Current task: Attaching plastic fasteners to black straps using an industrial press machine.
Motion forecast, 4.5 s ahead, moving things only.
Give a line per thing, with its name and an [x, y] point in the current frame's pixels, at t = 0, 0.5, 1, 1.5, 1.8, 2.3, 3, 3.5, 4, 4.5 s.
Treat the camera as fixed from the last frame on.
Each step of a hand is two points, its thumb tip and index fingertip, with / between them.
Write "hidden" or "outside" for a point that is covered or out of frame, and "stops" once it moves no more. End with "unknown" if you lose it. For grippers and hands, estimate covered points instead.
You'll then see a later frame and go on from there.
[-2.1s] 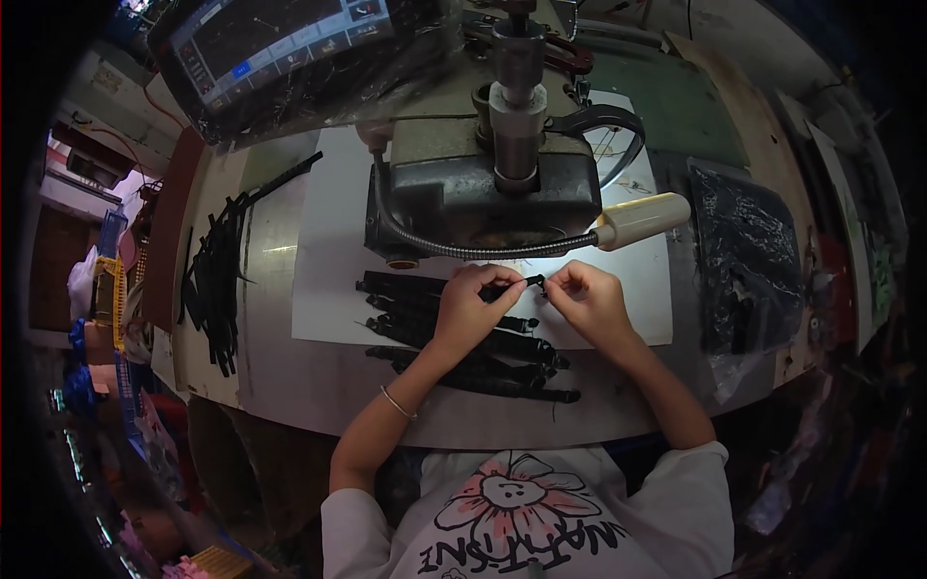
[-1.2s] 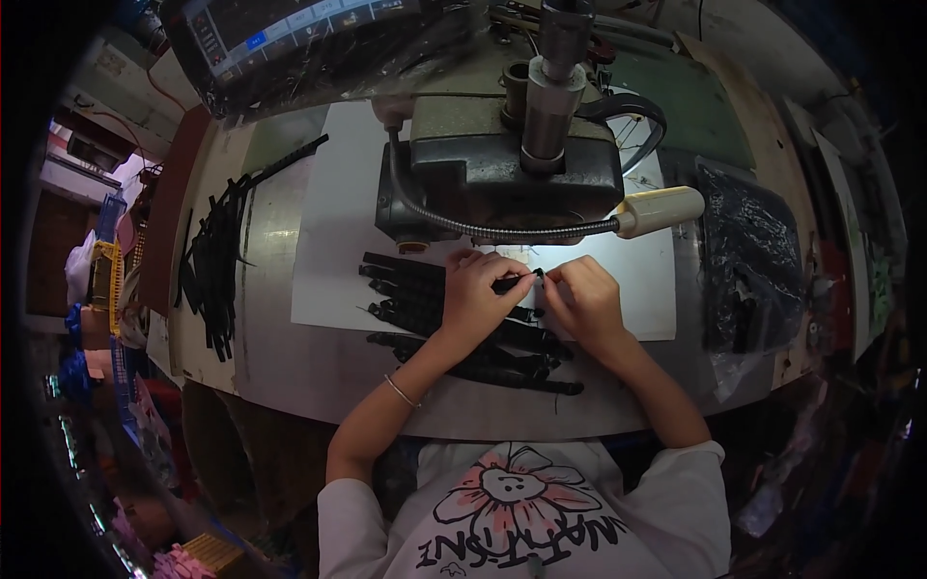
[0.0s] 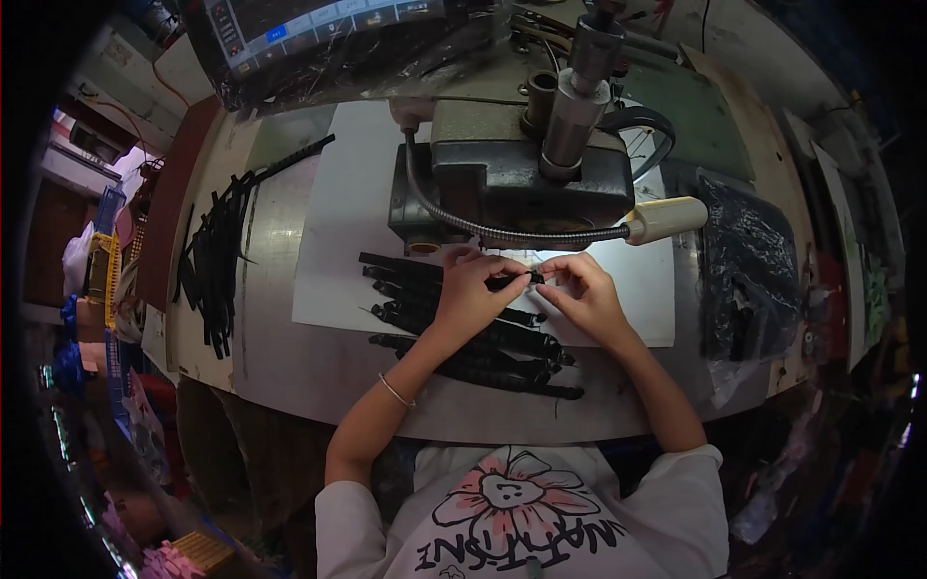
black fabric strap: [439, 272] [439, 270] [445, 272] [442, 272] [445, 274] [443, 273] [439, 253] stops
black plastic buckle: [539, 278] [538, 277] [542, 273] [535, 277] [537, 297] [532, 297] [530, 248] [529, 250] hidden hidden
left hand: [521, 282]/[515, 274] [519, 283]/[511, 272] [528, 284]/[526, 277] [526, 285]/[524, 268] [527, 310]/[521, 288] [523, 311]/[514, 290] [489, 266]/[505, 256] [492, 265]/[516, 249] [485, 266]/[510, 248] [491, 277]/[518, 251]
right hand: [542, 288]/[546, 269] [545, 284]/[555, 281] [546, 283]/[558, 286] [546, 288]/[550, 280] [544, 300]/[543, 291] [537, 300]/[539, 293] [531, 249]/[540, 240] [538, 249]/[551, 246] [537, 251]/[544, 247] [536, 256]/[536, 246]

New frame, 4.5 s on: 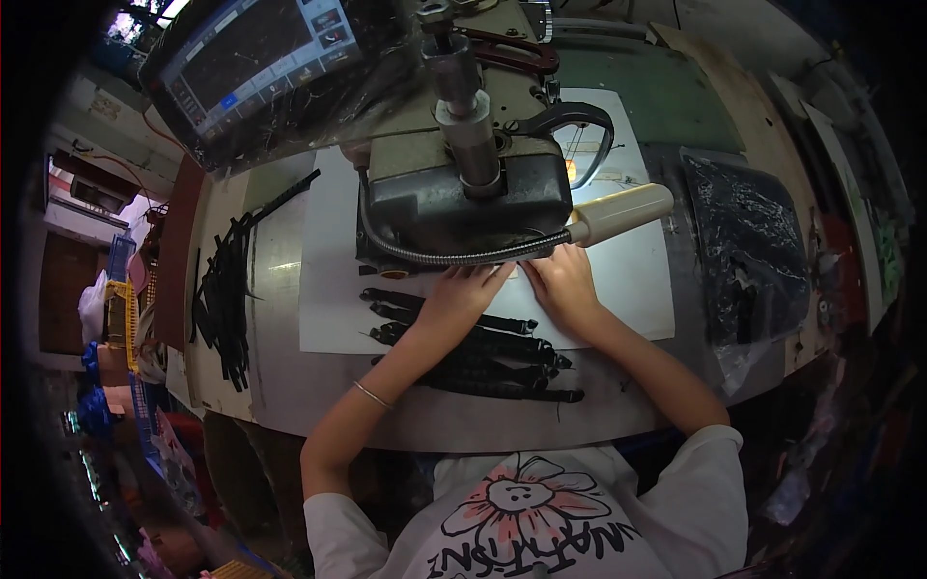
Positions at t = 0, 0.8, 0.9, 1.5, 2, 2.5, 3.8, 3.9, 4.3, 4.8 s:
left hand: [483, 289]/[506, 260] [480, 293]/[512, 260] [490, 293]/[508, 261] [482, 294]/[516, 259] [479, 296]/[506, 261] [476, 297]/[510, 261] [473, 294]/[498, 260] [474, 296]/[500, 262] [473, 298]/[500, 262] outside
right hand: [525, 263]/[524, 252] [536, 253]/[531, 244] [534, 258]/[531, 239] [530, 282]/[528, 261] [523, 265]/[528, 241] [532, 255]/[527, 239] [529, 279]/[524, 258] [531, 281]/[526, 261] [531, 278]/[525, 257] [535, 258]/[546, 258]

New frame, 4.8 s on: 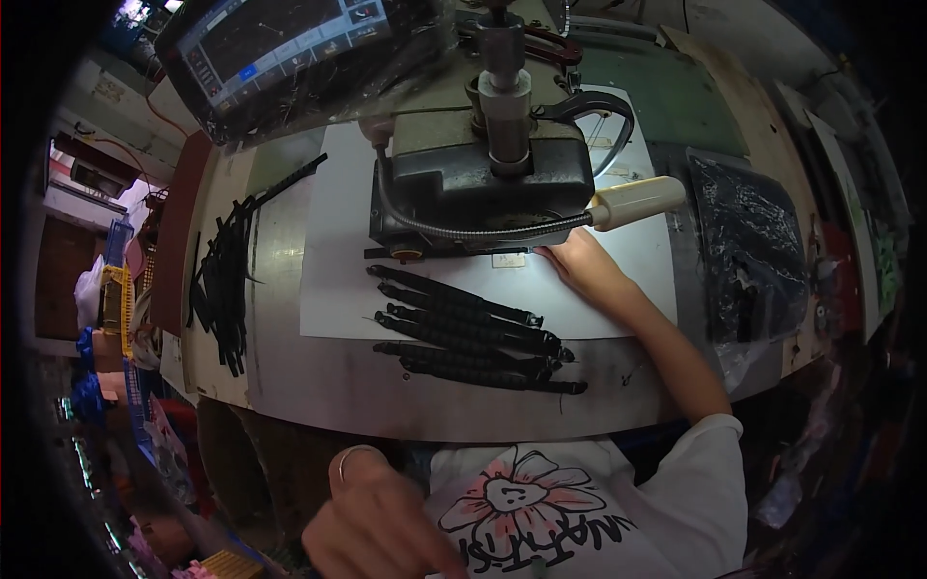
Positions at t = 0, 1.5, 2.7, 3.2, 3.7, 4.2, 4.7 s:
black fabric strap: [449, 252] [421, 280] hidden hidden hidden hidden [387, 263]
handful of black plastic buckles: hidden hidden hidden [734, 262] [753, 266] [601, 223] [620, 243]
left hand: outside [436, 309]/[434, 291] [455, 285]/[440, 267] [469, 292]/[450, 269] [466, 292]/[450, 269] [448, 277]/[435, 251] [383, 285]/[378, 273]
right hand: [538, 249]/[548, 251] [459, 305]/[462, 292] [698, 240]/[719, 226] [720, 248]/[724, 264] [731, 254]/[734, 270] [585, 218]/[601, 214] [613, 223]/[613, 208]

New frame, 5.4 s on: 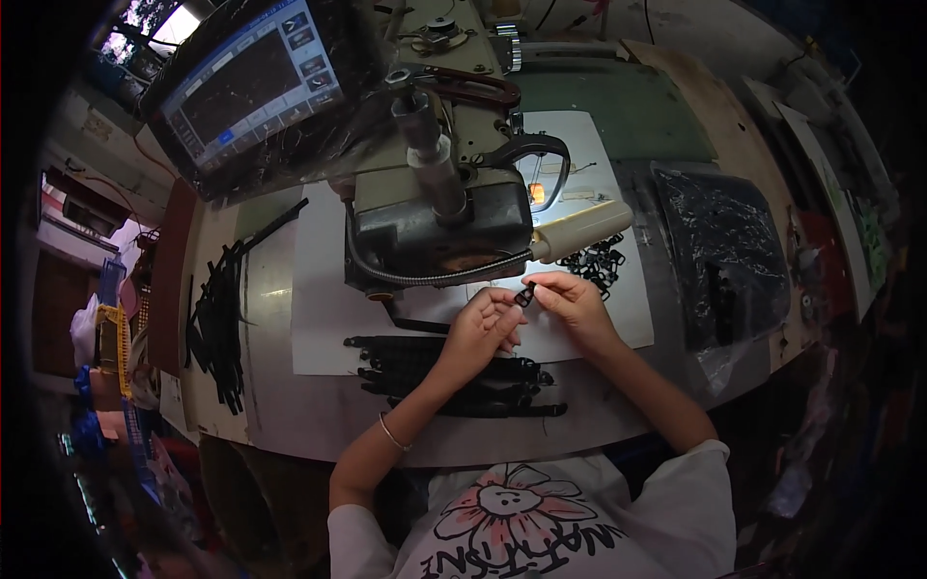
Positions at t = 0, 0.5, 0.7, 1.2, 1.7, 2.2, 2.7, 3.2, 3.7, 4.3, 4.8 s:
black fabric strap: [439, 327] [424, 324] [421, 325] [419, 324] [424, 315] [419, 318] [426, 319] [429, 321] [429, 322] [423, 322] [416, 323]
black plastic buckle: hidden hidden hidden hidden [363, 297] [352, 320] [352, 325] [355, 326] [356, 329] [351, 328] [347, 331]
black plastic buckle: [526, 295] [517, 308] [514, 320] [512, 324] [519, 318] [509, 317] [533, 294] [520, 306] [513, 307] [511, 324] [507, 312]
left hand: [518, 312]/[520, 303] [508, 310]/[507, 310] [502, 317]/[502, 320] [503, 322]/[493, 325] [506, 316]/[496, 312] [498, 322]/[488, 309] [506, 309]/[499, 305] [510, 314]/[503, 313] [503, 313]/[494, 307] [499, 324]/[497, 318] [493, 319]/[489, 310]
right hand: [536, 293]/[523, 282] [528, 306]/[519, 304] [524, 318]/[515, 311] [517, 327]/[511, 326] [529, 320]/[530, 317] [516, 321]/[519, 318] [533, 299]/[538, 301] [521, 312]/[531, 312] [517, 318]/[525, 313] [499, 279]/[508, 264] [516, 302]/[527, 290]

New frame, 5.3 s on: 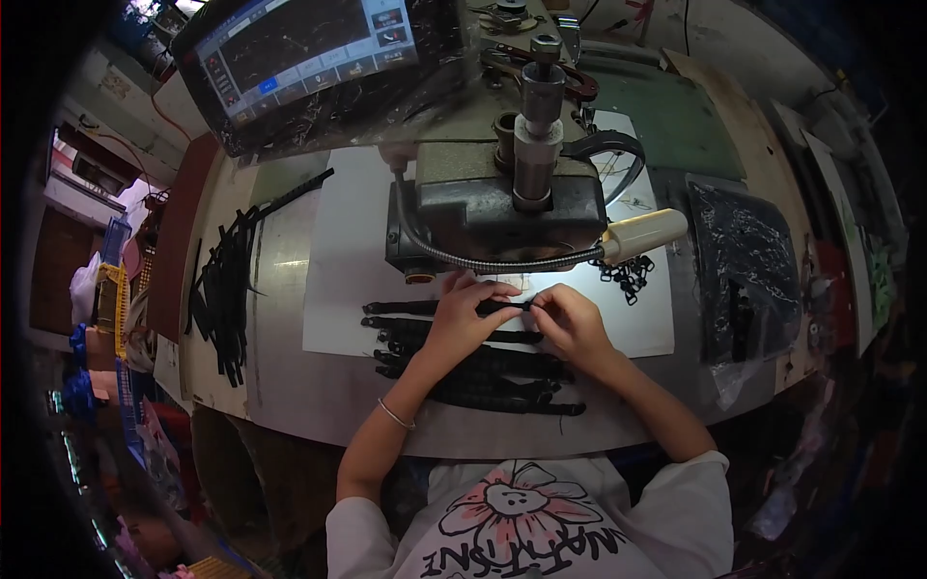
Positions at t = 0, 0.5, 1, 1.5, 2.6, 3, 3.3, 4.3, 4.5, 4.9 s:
black fabric strap: [436, 307] [436, 307] [434, 285] [439, 283] [436, 283] [430, 283] [436, 283] [446, 276] [443, 275] [438, 278]
black plastic buckle: [366, 308] [366, 308] [373, 300] [373, 300] [373, 298] [373, 298] [371, 297] [373, 284] stops
black plastic buckle: [527, 305] [519, 311] [528, 273] [523, 272] hidden hidden hidden hidden hidden hidden
left hand: [513, 313]/[513, 288] [512, 317]/[508, 304] [484, 285]/[497, 265] [492, 283]/[514, 265] [497, 284]/[511, 270] [493, 280]/[512, 266] [488, 304]/[514, 284] [477, 308]/[514, 280] [474, 306]/[513, 279] [496, 296]/[503, 273]
right hand: [536, 312]/[541, 305] [526, 315]/[529, 308] [527, 263]/[538, 267] [526, 266]/[533, 245] [535, 273]/[532, 261] [536, 277]/[531, 265] [534, 277]/[532, 271] [537, 272]/[536, 263] [536, 275]/[542, 268] [539, 273]/[544, 264]

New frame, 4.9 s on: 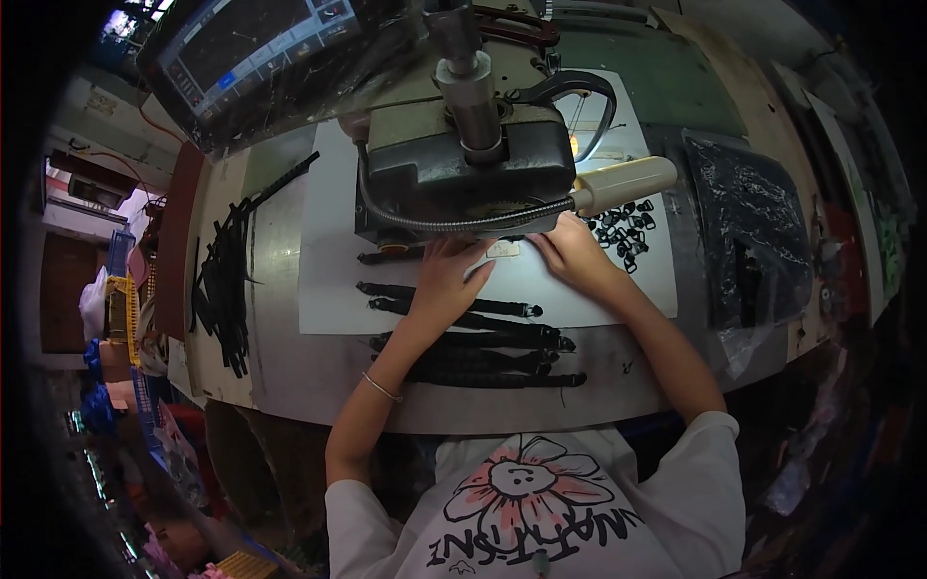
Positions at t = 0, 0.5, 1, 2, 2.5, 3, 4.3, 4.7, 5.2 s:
black fabric strap: [429, 250] [428, 258] [461, 303] [457, 303] hidden hidden hidden hidden hidden
black plastic buckle: hidden [513, 253] [535, 313] [530, 316] hidden hidden hidden hidden hidden
black fabric strap: [280, 181] [280, 181] [280, 181] [360, 256] [439, 268] [446, 270] [445, 272] [434, 272] [446, 274]
black plastic buckle: hidden hidden hidden hidden [577, 221] [541, 266] [542, 266] [526, 267] [538, 270]
left hand: [488, 265]/[494, 240] [497, 265]/[493, 252] [475, 322]/[473, 307] [424, 254]/[415, 236] [529, 276]/[519, 262] [537, 273]/[525, 276] [536, 281]/[527, 274] [517, 272]/[509, 270] [532, 281]/[523, 279]
right hand: [530, 238]/[535, 228] [522, 246]/[520, 257] [545, 318]/[537, 305] [563, 263]/[563, 254] [586, 229]/[584, 227] [546, 274]/[539, 269] [547, 275]/[556, 275] [531, 277]/[540, 272] [541, 282]/[549, 274]

